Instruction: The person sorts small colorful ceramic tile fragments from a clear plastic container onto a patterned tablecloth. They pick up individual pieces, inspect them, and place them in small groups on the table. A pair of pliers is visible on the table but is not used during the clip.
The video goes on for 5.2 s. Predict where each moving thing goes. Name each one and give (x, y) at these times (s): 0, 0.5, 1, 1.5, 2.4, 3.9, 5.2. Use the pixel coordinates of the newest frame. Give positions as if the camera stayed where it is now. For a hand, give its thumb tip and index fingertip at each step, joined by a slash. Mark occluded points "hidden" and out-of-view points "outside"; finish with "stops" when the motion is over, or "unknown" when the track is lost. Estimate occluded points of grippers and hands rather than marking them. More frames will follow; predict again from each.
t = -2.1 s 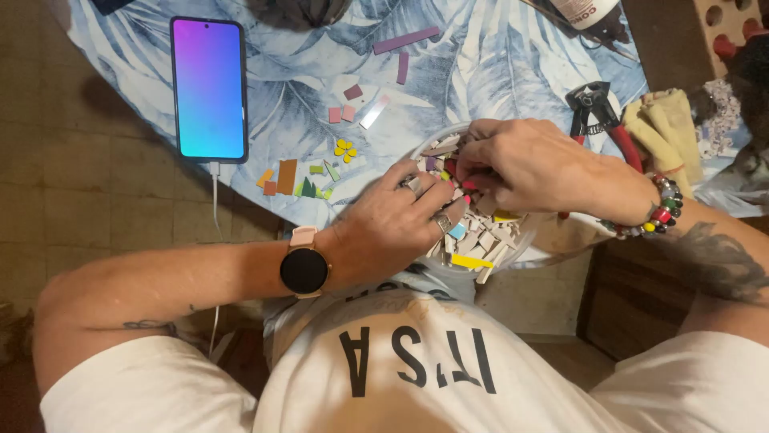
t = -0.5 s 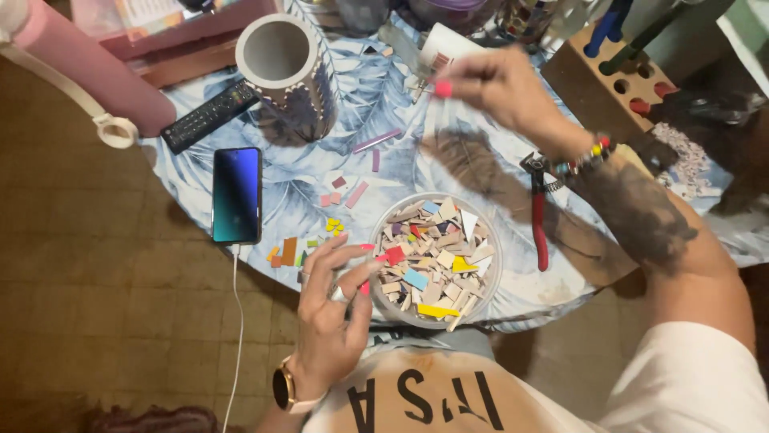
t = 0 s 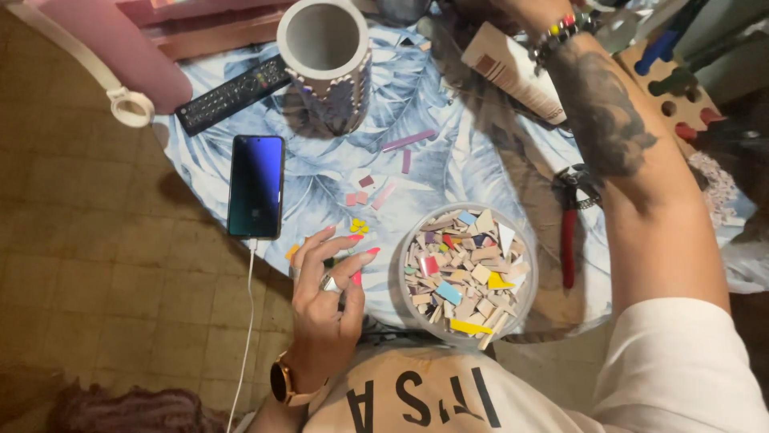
long beige tile strip: (498, 186) (510, 241) (523, 298) (531, 299) (537, 304) (540, 291) (425, 341)
small pink square tile: hidden hidden hidden hidden hidden (355, 215) (338, 209)
left hand: (344, 276)/(370, 256) (369, 279)/(386, 260) (410, 297)/(427, 279) (465, 245)/(467, 243) (450, 282)/(456, 293) (348, 216)/(350, 211) (419, 330)/(423, 328)

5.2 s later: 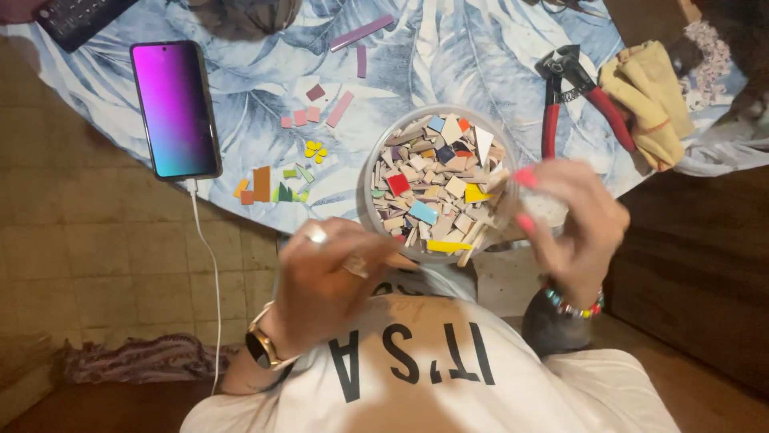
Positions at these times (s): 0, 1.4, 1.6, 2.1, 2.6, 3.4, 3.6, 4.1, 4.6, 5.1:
long beige tile strip: (400, 260) (370, 246) (367, 246) (358, 247) (339, 248) (352, 241) (357, 242) (358, 249) (348, 251) (362, 225)
left hand: (391, 249)/(396, 246) (368, 246)/(365, 245) (366, 244)/(359, 249) (355, 246)/(356, 237) (344, 247)/(334, 240) (357, 240)/(349, 231) (358, 239)/(353, 232) (358, 247)/(354, 241) (350, 251)/(346, 244) (375, 248)/(361, 205)
right hand: (520, 202)/(523, 181) (512, 126)/(508, 112) (535, 128)/(550, 64) (399, 240)/(382, 221) (424, 224)/(413, 209) (493, 240)/(483, 186) (482, 257)/(481, 216) (449, 218)/(458, 194) (465, 240)/(479, 231) (478, 229)/(476, 219)

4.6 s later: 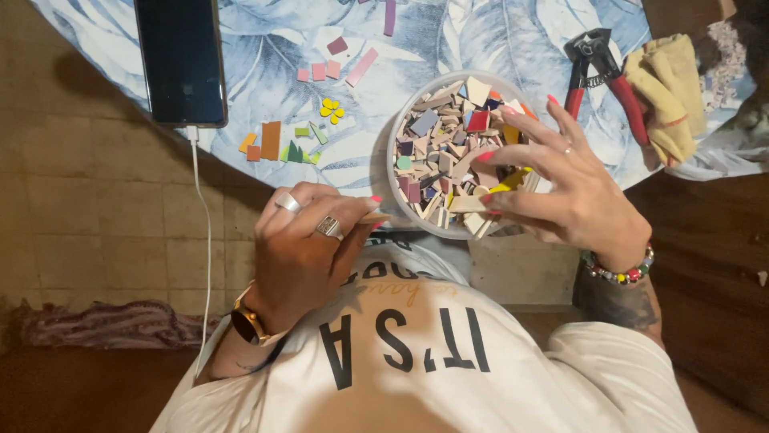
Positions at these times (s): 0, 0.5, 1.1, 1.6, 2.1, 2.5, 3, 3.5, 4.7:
long beige tile strip: (374, 216) (385, 192) (441, 214) (465, 216) (434, 194) (488, 238) (467, 201) (450, 170) (498, 229)
left hand: (377, 216)/(371, 209) (398, 217)/(386, 170) (441, 225)/(452, 199) (448, 231)/(447, 202) (412, 217)/(393, 183) (400, 209)/(399, 208) (417, 215)/(420, 205) (407, 205)/(411, 194) (420, 211)/(425, 207)
right hand: (491, 215)/(506, 206) (506, 204)/(505, 193) (501, 216)/(507, 166) (476, 222)/(491, 205) (469, 191)/(478, 182) (520, 238)/(508, 238) (467, 240)/(479, 246) (472, 179)/(483, 185) (526, 240)/(513, 224)

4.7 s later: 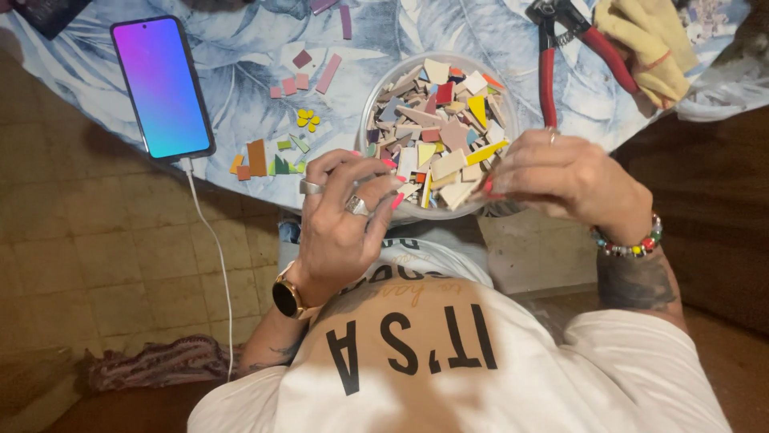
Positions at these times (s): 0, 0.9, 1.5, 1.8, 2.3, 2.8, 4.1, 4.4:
long beige tile strip: (477, 195) hidden hidden hidden (441, 176) (438, 165) hidden hidden
left hand: (393, 189)/(396, 183) (406, 176)/(411, 163) (416, 185)/(415, 177) (416, 184)/(417, 179) (399, 189)/(423, 179) (400, 187)/(419, 186) (404, 183)/(431, 185) (396, 191)/(414, 175)
right hand: (505, 200)/(492, 188) (474, 151)/(473, 156) (476, 196)/(479, 197) (456, 194)/(466, 198) (459, 181)/(459, 185) (454, 167)/(460, 170) (456, 187)/(466, 174) (460, 173)/(468, 165)

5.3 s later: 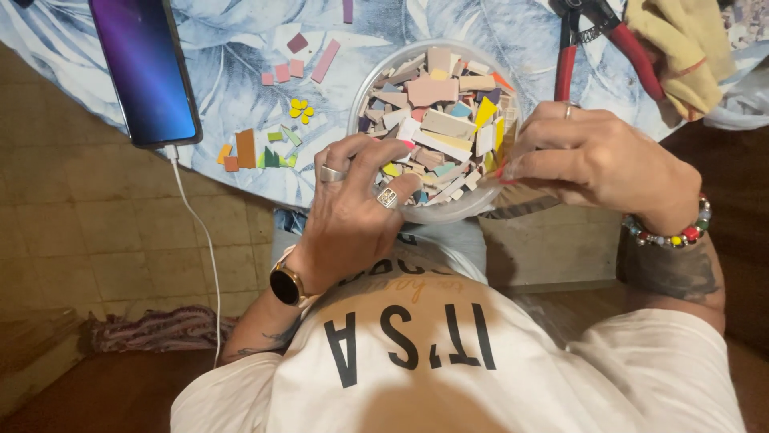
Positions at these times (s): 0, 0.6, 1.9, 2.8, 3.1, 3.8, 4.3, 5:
long beige tile strip: (490, 177) (513, 171) (505, 178) (538, 143) (544, 140) (540, 144) stops
narrow salmon-pink tile strip: hidden hidden hidden (269, 174) (269, 176) (306, 177) (231, 75) (254, 84)
left hand: (395, 190)/(409, 183) (429, 191)/(457, 176) (412, 201)/(421, 194) (259, 194)/(250, 192) (259, 195)/(252, 195) (315, 199)/(300, 199) (237, 90)/(231, 104) (296, 216)/(296, 209)
right hand: (517, 186)/(505, 168) (539, 163)/(542, 160) (522, 173)/(528, 175) (555, 149)/(557, 145) (555, 147)/(561, 145) (552, 147)/(560, 145) (550, 150)/(559, 150) (550, 143)/(555, 143)

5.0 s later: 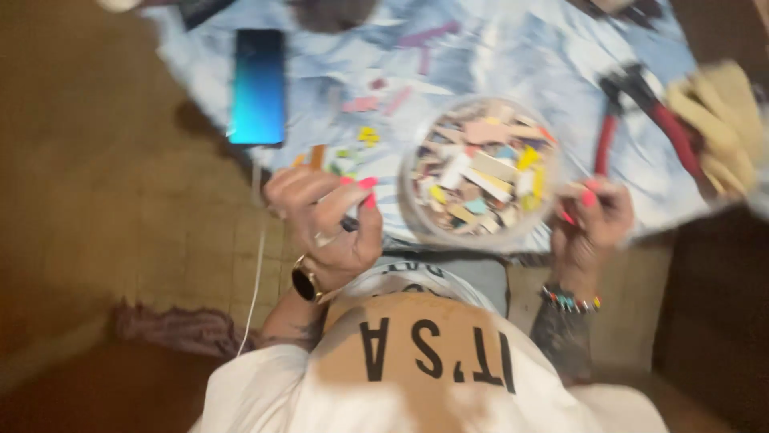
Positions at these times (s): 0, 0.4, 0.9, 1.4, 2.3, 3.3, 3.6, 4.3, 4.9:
long beige tile strip: (572, 192) (567, 194) (566, 196) (568, 198) (566, 198) (560, 198) (558, 199) (559, 203) (571, 203)
left hand: (361, 196)/(363, 189) (510, 210)/(539, 198) (486, 228)/(490, 206) (506, 233)/(531, 198) (498, 247)/(502, 195) (493, 161)/(482, 174) (498, 193)/(485, 191) (525, 192)/(533, 162) (528, 148)/(530, 128)

